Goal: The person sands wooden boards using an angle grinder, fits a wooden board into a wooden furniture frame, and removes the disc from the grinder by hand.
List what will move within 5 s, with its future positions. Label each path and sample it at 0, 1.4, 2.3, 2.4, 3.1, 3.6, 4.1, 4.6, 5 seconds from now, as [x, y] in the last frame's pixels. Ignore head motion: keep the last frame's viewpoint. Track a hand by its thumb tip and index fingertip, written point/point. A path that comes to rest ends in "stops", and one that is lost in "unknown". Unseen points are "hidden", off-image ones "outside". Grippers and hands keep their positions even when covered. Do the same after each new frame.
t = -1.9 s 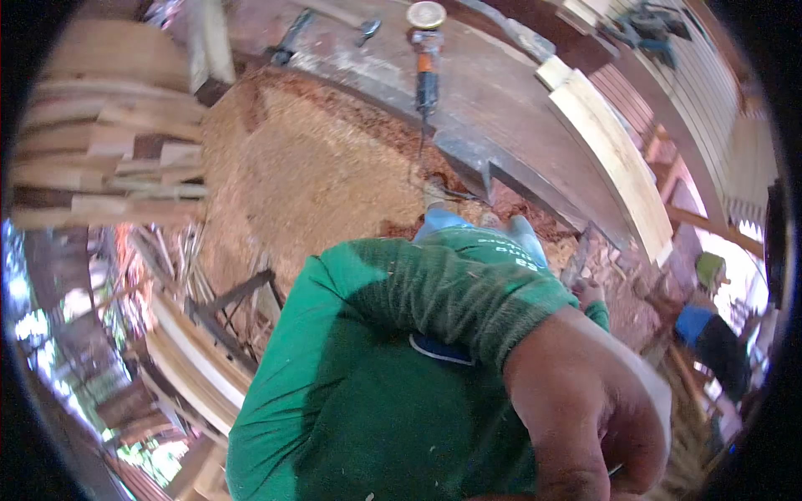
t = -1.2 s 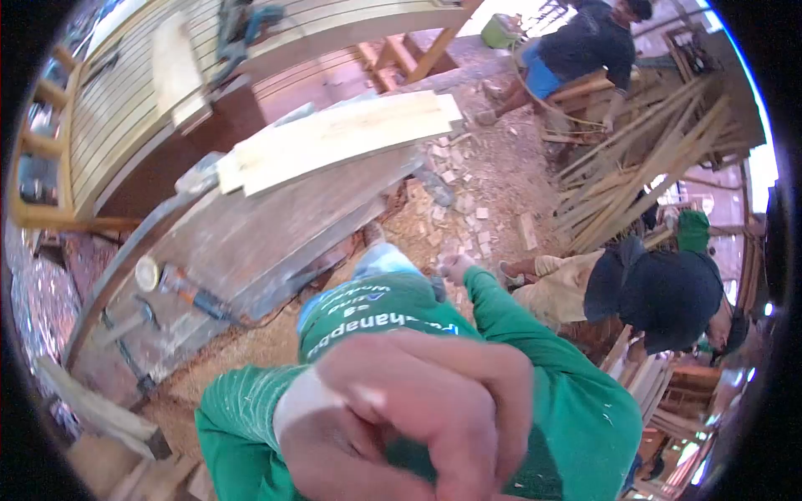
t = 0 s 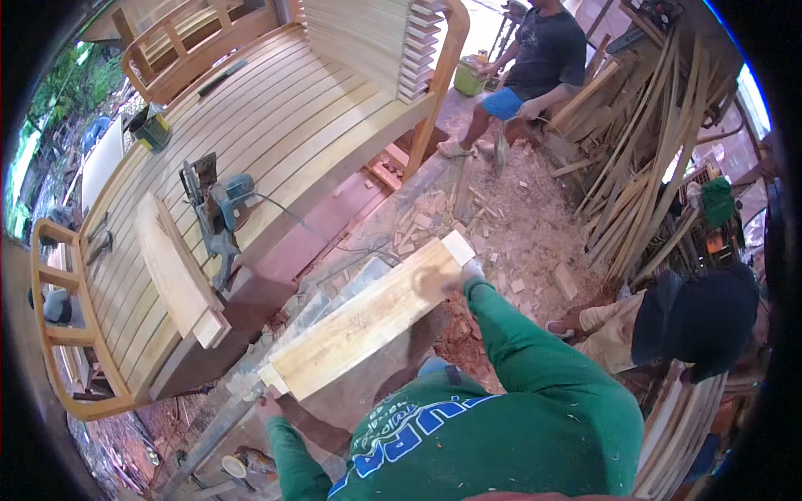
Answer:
pair of pale wooden boards with tenon ends: [367, 318] [391, 348] [373, 351] [379, 357] [371, 368] stops
orange and grey angle grinder with sanding disc: [257, 462] [257, 462] [257, 462] [257, 462] [263, 467] [261, 468] [301, 468] [487, 376] [491, 427]
left hand: [267, 387]/[260, 393] [313, 426]/[309, 435] [280, 418]/[281, 419] [288, 430]/[285, 431] [299, 474]/[291, 482] [299, 474]/[298, 477] [366, 492]/[343, 474] [489, 440]/[472, 414] [460, 471]/[401, 431]
right hand: [442, 289]/[468, 259] [452, 287]/[460, 285] [450, 219]/[445, 232] [451, 240]/[456, 239] [494, 335]/[491, 328] [473, 381]/[477, 382] [364, 466]/[352, 451] [486, 368]/[469, 360] [484, 429]/[472, 414]

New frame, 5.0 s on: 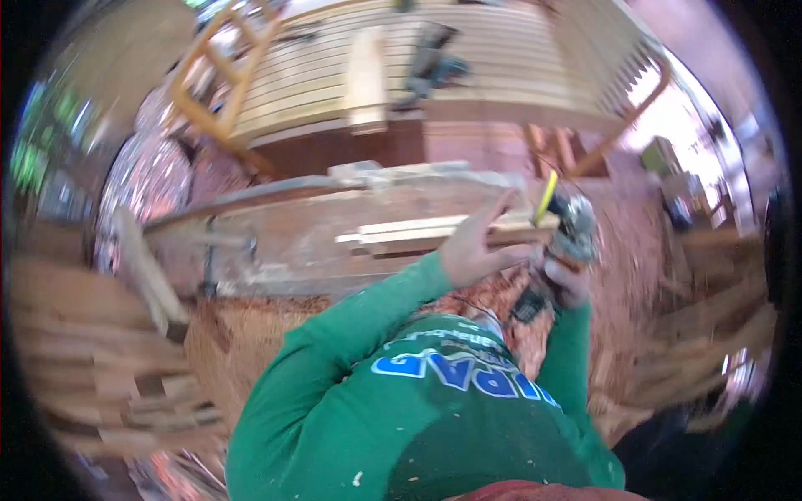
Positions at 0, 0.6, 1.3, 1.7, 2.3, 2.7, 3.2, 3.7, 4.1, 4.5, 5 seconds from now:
pair of pale wooden boards with tenon ends: [439, 230] [439, 230] [439, 230] [439, 230] [439, 230] [464, 236] [464, 237] [465, 239] [446, 246] [473, 243] [464, 242]
orange and grey angle grinder with sanding disc: [561, 257] [393, 219] [566, 298] [582, 345] [585, 282] [529, 248] [406, 240] [376, 242] [462, 237] [562, 228] [538, 222]
left hand: [521, 261]/[506, 193] [344, 207]/[348, 167] [502, 340]/[523, 329] [500, 346]/[517, 347] [492, 286]/[510, 257] [369, 252]/[370, 219] [356, 249]/[356, 239] [358, 253]/[359, 247] [354, 249]/[357, 238] stops
right hand: [548, 270]/[545, 254] [392, 241]/[399, 216] [568, 297]/[581, 283] [582, 336]/[595, 334] [569, 272]/[582, 269] [508, 257]/[520, 244] [396, 256]/[413, 239] [373, 259]/[389, 243] [452, 259]/[463, 246] [550, 247]/[558, 245] [527, 240]/[532, 234]

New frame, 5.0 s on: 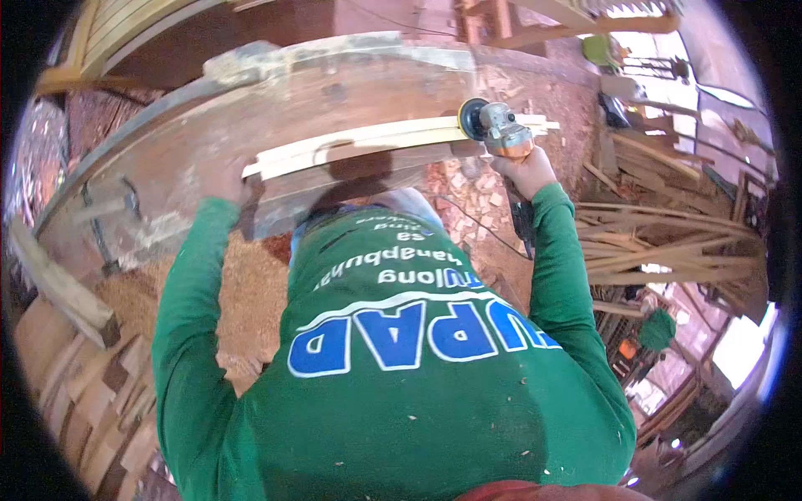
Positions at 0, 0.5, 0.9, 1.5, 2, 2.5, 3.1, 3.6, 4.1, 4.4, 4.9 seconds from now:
pair of pale wooden boards with tenon ends: [395, 135] [291, 168] [293, 161] [387, 140] [424, 131] [411, 138] [267, 195] [364, 146] [442, 131] [437, 130] [382, 154]
orange and grey angle grinder with sanding disc: [514, 147] [342, 170] [300, 183] [481, 153] [567, 152] [496, 147] [309, 180] [433, 163] [561, 161] [583, 169] [481, 153]
right hand: [493, 163]/[497, 151] [329, 198]/[341, 174] [294, 215]/[313, 189] [458, 174]/[469, 162] [550, 161]/[556, 159] [474, 169]/[484, 155] [302, 210]/[317, 188] [412, 188]/[426, 171] [542, 173]/[550, 168] [565, 172]/[567, 170] [459, 172]/[469, 155]

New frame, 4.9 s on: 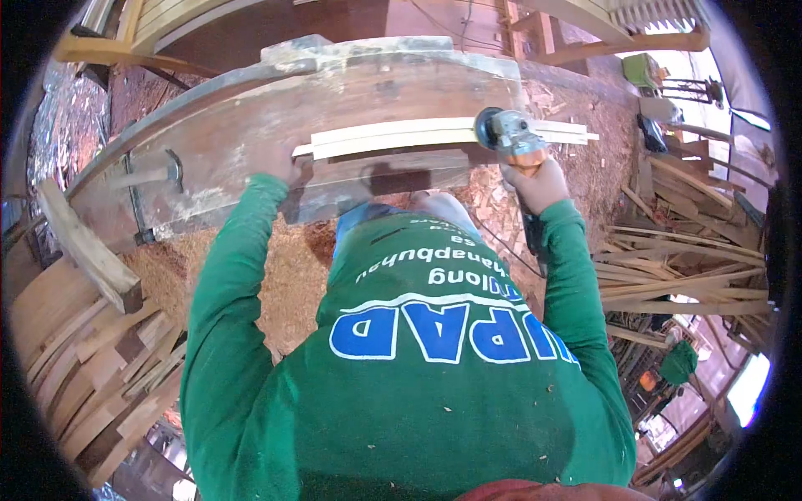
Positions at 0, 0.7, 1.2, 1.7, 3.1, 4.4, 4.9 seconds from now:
pair of pale wooden boards with tenon ends: [439, 133] [446, 130] [451, 132] [517, 135] [449, 126] stops
orange and grey angle grinder with sanding disc: [526, 153] [354, 165] [593, 171] [555, 284] [569, 177] [571, 167] [573, 151]
left hand: [300, 161]/[298, 145] [307, 157]/[306, 139] [296, 158]/[298, 140] [497, 138]/[491, 99] [434, 137]/[404, 123] stops
right hand: [505, 169]/[514, 155] [357, 195]/[378, 181] [573, 179]/[579, 180] [540, 281]/[550, 278] [559, 187]/[560, 184] [568, 181]/[572, 179] [570, 167]/[570, 161]

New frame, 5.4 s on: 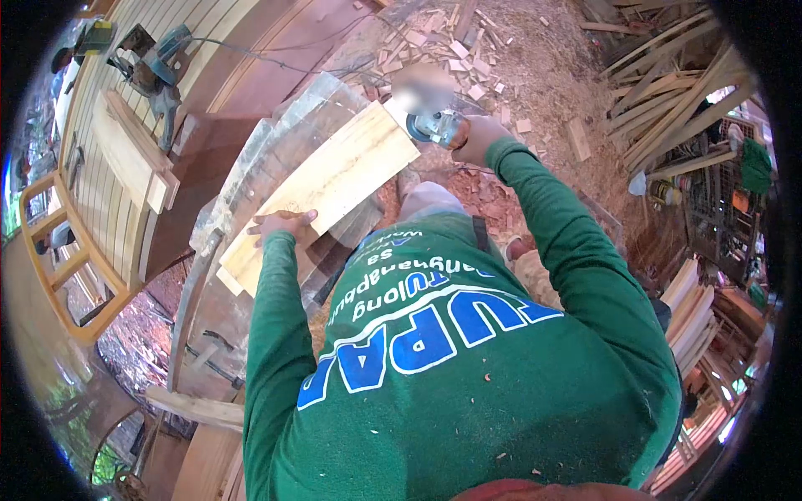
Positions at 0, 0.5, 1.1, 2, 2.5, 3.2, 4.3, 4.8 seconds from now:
pair of pale wooden boards with tenon ends: [323, 189] [322, 189] [323, 189] [324, 186] [324, 183] [323, 185] [327, 185] [340, 224]
orange and grey angle grinder with sanding disc: [452, 132] [425, 93] [450, 130] [447, 127] [446, 122] [445, 115] [512, 205] [526, 205]
right hand: [458, 151]/[467, 138] [431, 118]/[440, 105] [454, 149]/[461, 133] [451, 144]/[457, 129] [451, 141]/[456, 130] [443, 139]/[452, 126] [492, 220]/[505, 206] [508, 220]/[520, 211]

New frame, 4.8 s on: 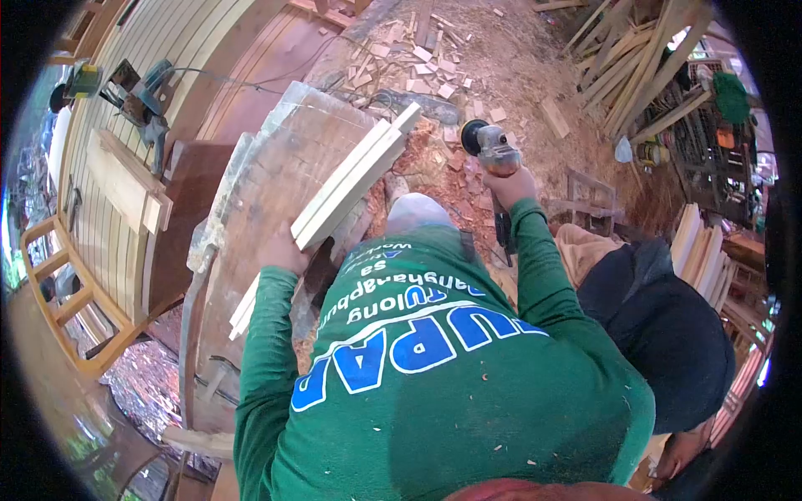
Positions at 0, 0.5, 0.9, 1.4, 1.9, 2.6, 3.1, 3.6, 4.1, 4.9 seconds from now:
pair of pale wooden boards with tenon ends: [323, 210] [292, 194] [313, 200] stops
orange and grey angle grinder with sanding disc: [501, 162] [487, 146] [458, 132] [413, 105] [382, 84] [403, 96] [393, 96] [408, 109] [398, 97] [395, 89]
left hand: [309, 248]/[291, 223] [281, 236]/[270, 212] [320, 245]/[275, 218] [315, 229]/[260, 221] stops
right hand: [486, 178]/[498, 171] [472, 165]/[485, 151] [451, 155]/[457, 142] [415, 123]/[421, 111] [391, 106]/[400, 93] [411, 112]/[415, 99] [403, 114]/[406, 98] [419, 124]/[420, 107] [409, 111]/[410, 97] [397, 113]/[406, 100]

